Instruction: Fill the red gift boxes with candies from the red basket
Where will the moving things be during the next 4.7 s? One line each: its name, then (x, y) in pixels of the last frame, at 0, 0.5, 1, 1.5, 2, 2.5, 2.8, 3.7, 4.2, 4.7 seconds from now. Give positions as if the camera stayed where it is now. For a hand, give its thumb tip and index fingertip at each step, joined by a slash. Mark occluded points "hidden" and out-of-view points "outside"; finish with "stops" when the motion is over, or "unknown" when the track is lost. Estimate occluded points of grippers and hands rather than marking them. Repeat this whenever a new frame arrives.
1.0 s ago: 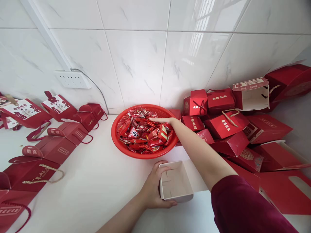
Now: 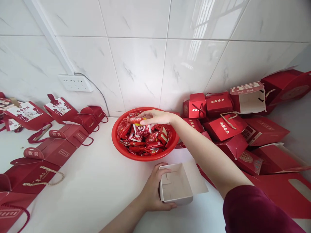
red gift box with rounded flaps and white interior: (176, 184) (177, 183) (174, 180) (166, 176) (168, 179) (167, 176) (167, 175) (167, 175) (172, 185) (185, 211)
small red candy with gold lettering: hidden hidden hidden (151, 122) (169, 180) stops
red candy packet with round white picture: hidden hidden hidden hidden hidden hidden hidden hidden (158, 133) (179, 193)
red snack packet with yellow label: (138, 122) (130, 136) stops
red snack packet with cream cake picture: (163, 135) (163, 135) (163, 135) (163, 135) (163, 135) (165, 123) hidden hidden hidden (165, 129)
left hand: (175, 211)/(171, 171) (176, 211)/(171, 170) (173, 205)/(167, 168) (165, 195)/(160, 163) (168, 198)/(164, 164) (167, 194)/(163, 164) (167, 194)/(163, 164) (167, 196)/(163, 166) (167, 200)/(163, 170) (187, 191)/(178, 199)
right hand: (142, 122)/(138, 120) (162, 137)/(156, 136) (149, 128)/(147, 126) (153, 125)/(150, 125) (175, 158)/(169, 160) (162, 135)/(156, 131) (154, 130)/(154, 127) (151, 128)/(154, 130) (162, 135)/(157, 139) (187, 209)/(183, 199)

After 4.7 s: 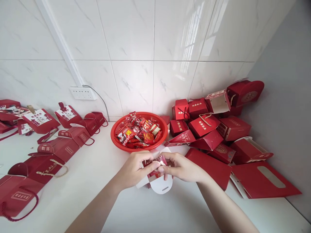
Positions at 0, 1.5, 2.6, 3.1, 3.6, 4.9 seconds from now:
red gift box with rounded flaps and white interior: (158, 175) (154, 168) (155, 166) (155, 169) (159, 175) (150, 184)
small dark red wrapped candy: hidden hidden (142, 124) (141, 148) (159, 178) hidden
left hand: (159, 161)/(155, 170) (145, 127)/(145, 128) (145, 124)/(140, 129) (147, 150)/(144, 151) (142, 166)/(149, 160) (154, 192)/(153, 171)
right hand: (158, 171)/(159, 170) (159, 190)/(148, 185) (160, 191)/(149, 184) (165, 190)/(153, 183) (180, 179)/(178, 182) (159, 198)/(158, 173)

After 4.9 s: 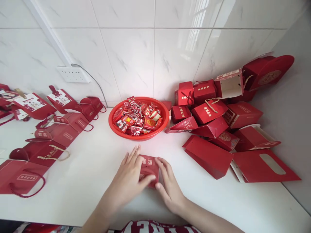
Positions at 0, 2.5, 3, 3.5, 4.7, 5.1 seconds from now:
red gift box with rounded flaps and white interior: (149, 170) hidden (87, 95) (85, 91) (83, 93) (83, 93)
red gift box with dark red rope handles: (229, 85) (229, 85) (229, 85) (229, 85) (229, 83) (222, 109)

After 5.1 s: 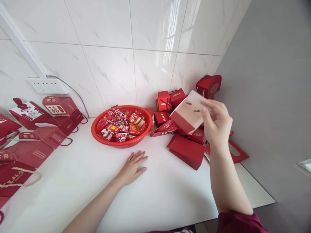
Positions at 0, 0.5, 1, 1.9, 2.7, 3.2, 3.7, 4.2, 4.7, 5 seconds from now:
red gift box with dark red rope handles: (190, 113) (150, 170) (146, 168) (146, 168) (146, 172) (146, 170) (146, 171) (146, 168) stops
left hand: (145, 170)/(149, 158) (145, 162)/(147, 159) (137, 160)/(126, 164) (132, 165)/(134, 171) (139, 167)/(134, 177) (139, 167)/(135, 178) (145, 186)/(138, 179) (148, 181)/(140, 181) (149, 182)/(137, 149) (147, 181)/(134, 146)
right hand: (205, 106)/(203, 98) (157, 157)/(152, 149) (157, 161)/(162, 160) (160, 164)/(154, 167) (159, 171)/(156, 179) (156, 168)/(157, 175) (149, 184)/(151, 182) (149, 159)/(143, 153) (144, 154)/(142, 156) (144, 152)/(144, 156)

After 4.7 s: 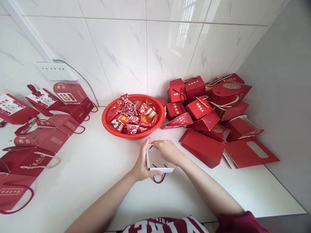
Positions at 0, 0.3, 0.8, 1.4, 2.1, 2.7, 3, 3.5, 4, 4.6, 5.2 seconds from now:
red and white candy packet: hidden hidden hidden hidden (146, 101) (150, 107) (153, 111) (148, 126) hidden hidden hidden
red snack packet with cream cake picture: (151, 113) (151, 113) (151, 113) hidden hidden hidden hidden hidden (149, 113) (148, 113) (136, 108)
left hand: (162, 175)/(149, 141) (159, 173)/(145, 137) (156, 172)/(150, 141) (153, 175)/(149, 141) (155, 174)/(149, 140) (155, 173)/(149, 140) (156, 173)/(149, 140) (156, 172)/(150, 140) (155, 174)/(149, 140) stops
right hand: (156, 146)/(153, 147) (156, 144)/(156, 147) (157, 138)/(154, 140) (144, 110)/(145, 108) (147, 102)/(152, 107) (152, 101)/(151, 103) (149, 117)/(149, 108) (148, 131)/(148, 130) (146, 114)/(147, 112) (144, 112)/(146, 111) (145, 116)/(146, 114)

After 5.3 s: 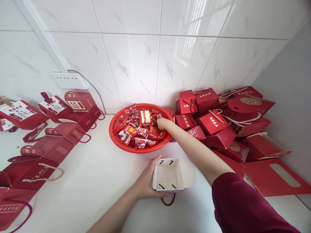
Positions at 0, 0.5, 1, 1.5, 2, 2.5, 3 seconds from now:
red candy packet with white cartoon picture: hidden hidden hidden (155, 118) (154, 117) (157, 113) (175, 148)

